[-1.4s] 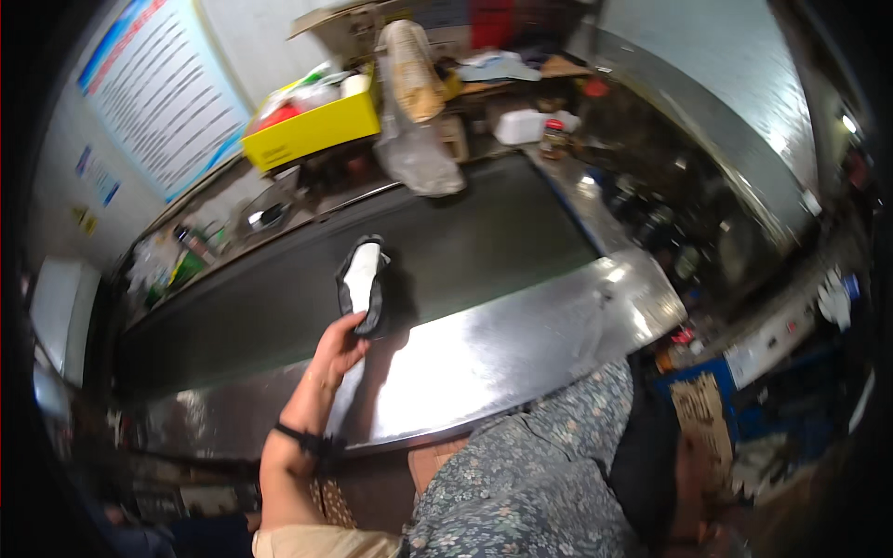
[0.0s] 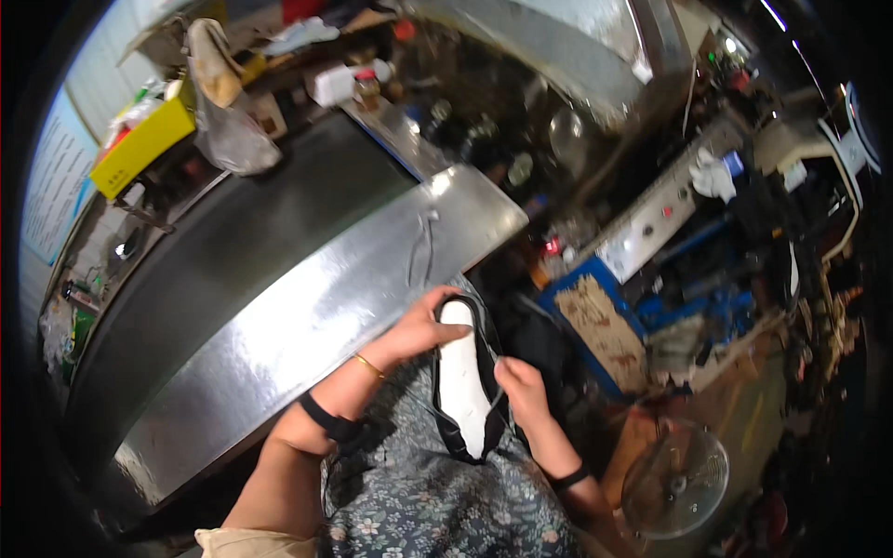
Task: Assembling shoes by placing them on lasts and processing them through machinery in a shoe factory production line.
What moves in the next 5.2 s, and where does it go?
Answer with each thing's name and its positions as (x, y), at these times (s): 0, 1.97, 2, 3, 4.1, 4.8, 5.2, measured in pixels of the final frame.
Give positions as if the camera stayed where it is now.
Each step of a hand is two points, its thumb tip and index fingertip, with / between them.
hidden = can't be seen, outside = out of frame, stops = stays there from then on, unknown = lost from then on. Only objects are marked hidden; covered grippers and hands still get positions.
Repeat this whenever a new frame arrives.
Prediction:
black shoe on a last with white insole: (465, 379) (423, 351) (420, 348) (315, 295) stops
black shoe on a last with white insole: (790, 272) (790, 272) (790, 272) (708, 294) (491, 119) (435, 110) (437, 109)
left hand: (470, 331)/(468, 295) (428, 396)/(420, 358) (426, 391)/(420, 357) (525, 332)/(533, 309) (404, 225)/(389, 212) stops
right hand: (500, 362)/(487, 359) (444, 352)/(465, 325) (444, 351)/(466, 325) (639, 369)/(708, 338) (498, 111)/(517, 116) (420, 122)/(450, 106) (447, 175)/(450, 164)

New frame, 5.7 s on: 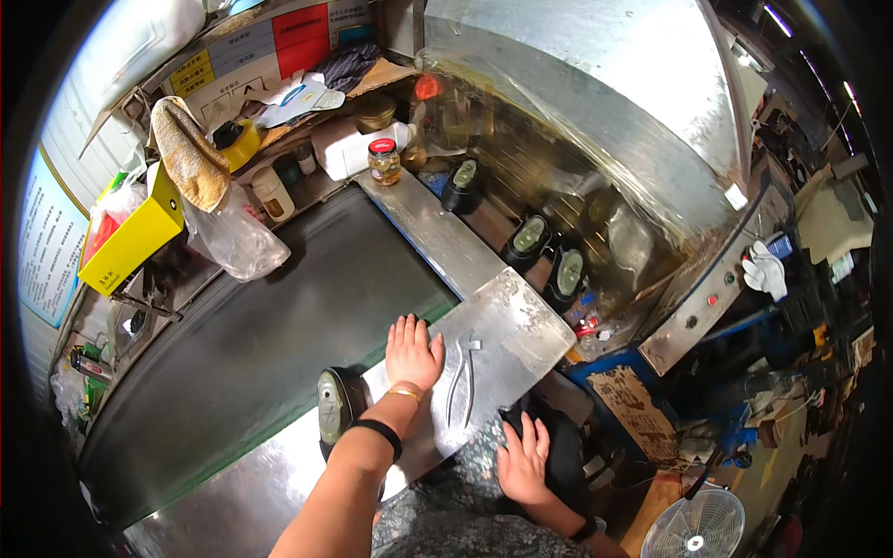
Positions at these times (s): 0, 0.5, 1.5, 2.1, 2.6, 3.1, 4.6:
black shoe on a last with white insole: (339, 409) (348, 432) (803, 397) (804, 388) (808, 369) hidden (792, 427)
black shoe on a last with white insole: hidden hidden hidden hidden (216, 543) (208, 529) outside
left hand: (437, 338)/(420, 321) (355, 437)/(307, 402) (474, 504)/(476, 484) (494, 501)/(489, 492) (426, 476)/(421, 456) (185, 497)/(183, 515) (516, 485)/(531, 460)
right hand: (501, 452)/(506, 428) (494, 456)/(504, 432) (786, 411)/(809, 391) (770, 410)/(797, 387) (788, 380)/(805, 358) (724, 400)/(728, 392) (541, 524)/(550, 504)

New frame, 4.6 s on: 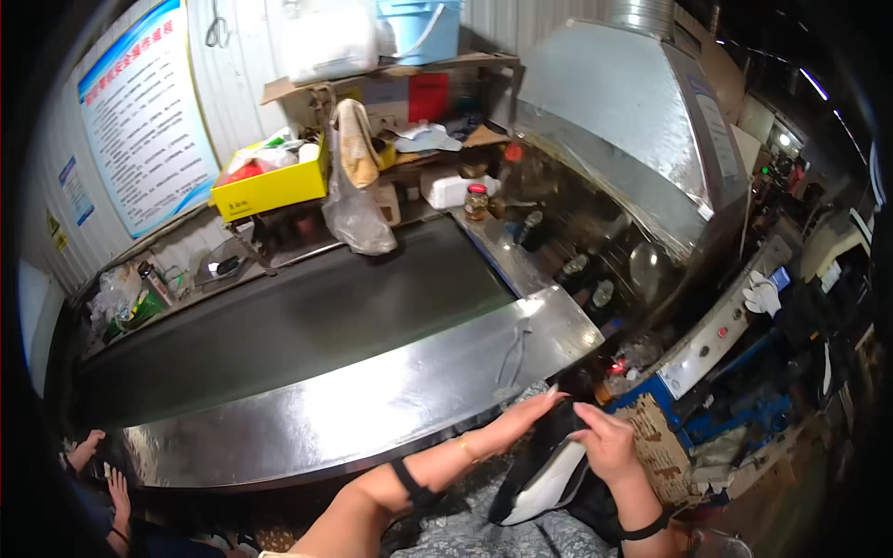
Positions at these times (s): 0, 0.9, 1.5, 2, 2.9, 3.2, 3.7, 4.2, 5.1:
black shoe on a last with white insole: (544, 467) (546, 449) (545, 459) (543, 456) (531, 450) (530, 450) (530, 448) (533, 454) (557, 267)
left hand: (554, 399)/(564, 395) (556, 402)/(554, 384) (555, 414)/(546, 394) (513, 381)/(535, 384) (549, 377)/(558, 389) (552, 399)/(562, 399) (555, 403)/(560, 394) (563, 429)/(561, 390) (443, 365)/(445, 355)
right hand: (571, 434)/(580, 409) (567, 456)/(562, 466) (562, 440)/(569, 437) (556, 442)/(550, 433) (585, 399)/(558, 395) (559, 397)/(543, 395) (564, 400)/(551, 390) (572, 399)/(559, 390) (584, 274)/(585, 270)

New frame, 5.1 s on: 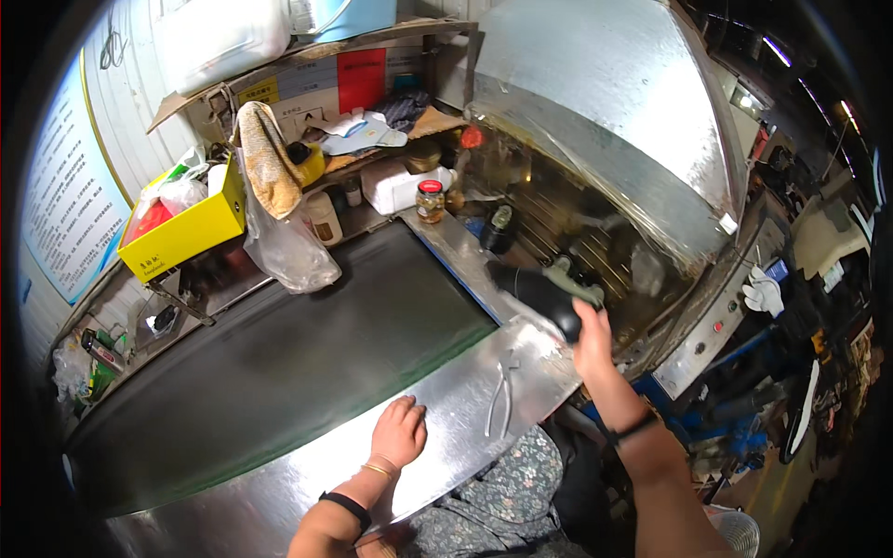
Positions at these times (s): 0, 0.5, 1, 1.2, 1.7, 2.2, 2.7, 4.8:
black shoe on a last with white insole: (547, 297) (540, 240) hidden hidden hidden hidden hidden hidden
left hand: (421, 422)/(422, 411) (425, 424)/(425, 410) (431, 415)/(432, 401) (432, 442)/(425, 419) (416, 477)/(409, 451) (417, 485)/(411, 459) unknown
right hand: (580, 302)/(578, 293) (498, 465)/(489, 454) (535, 510)/(542, 488) (552, 500)/(554, 483) (541, 491)/(539, 480) (500, 462)/(499, 452) (501, 462)/(501, 454) unknown

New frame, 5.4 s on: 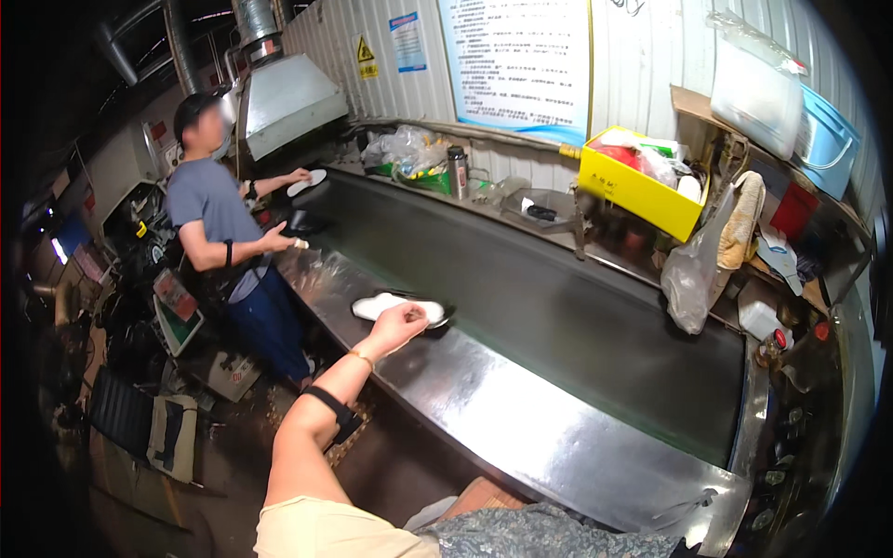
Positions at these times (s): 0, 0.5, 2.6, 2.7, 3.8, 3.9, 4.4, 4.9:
black shoe on a last with white insole: (400, 311) (423, 332) outside outside outside outside outside outside
left hand: (422, 323)/(416, 312) (428, 371)/(403, 320) outside outside (625, 556)/outside (640, 554)/outside outside outside

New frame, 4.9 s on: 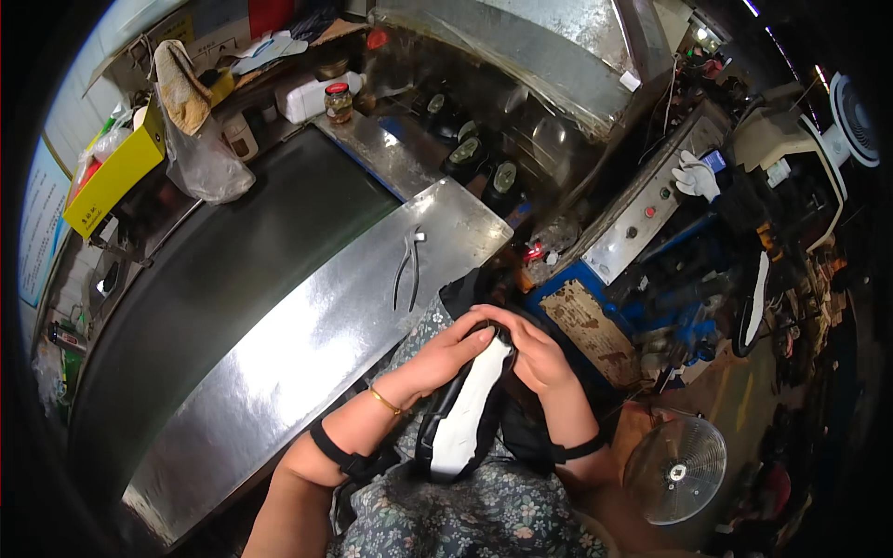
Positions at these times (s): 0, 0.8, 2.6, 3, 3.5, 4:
black shoe on a last with white insole: (752, 300) (752, 300) (768, 287) (692, 279) (467, 433) (546, 177)
black shoe on a last with white insole: (466, 402) (569, 437) hidden hidden hidden hidden
left hand: (493, 333)/(501, 315) (560, 475)/(599, 406) (379, 293)/(373, 274) (542, 320)/(542, 289) (477, 377)/(483, 362) (413, 280)/(392, 259)
right hand: (509, 326)/(485, 311) (587, 382)/(544, 363) (732, 317)/(764, 300) (624, 368)/(683, 330) (523, 445)/(500, 423) (581, 203)/(558, 200)

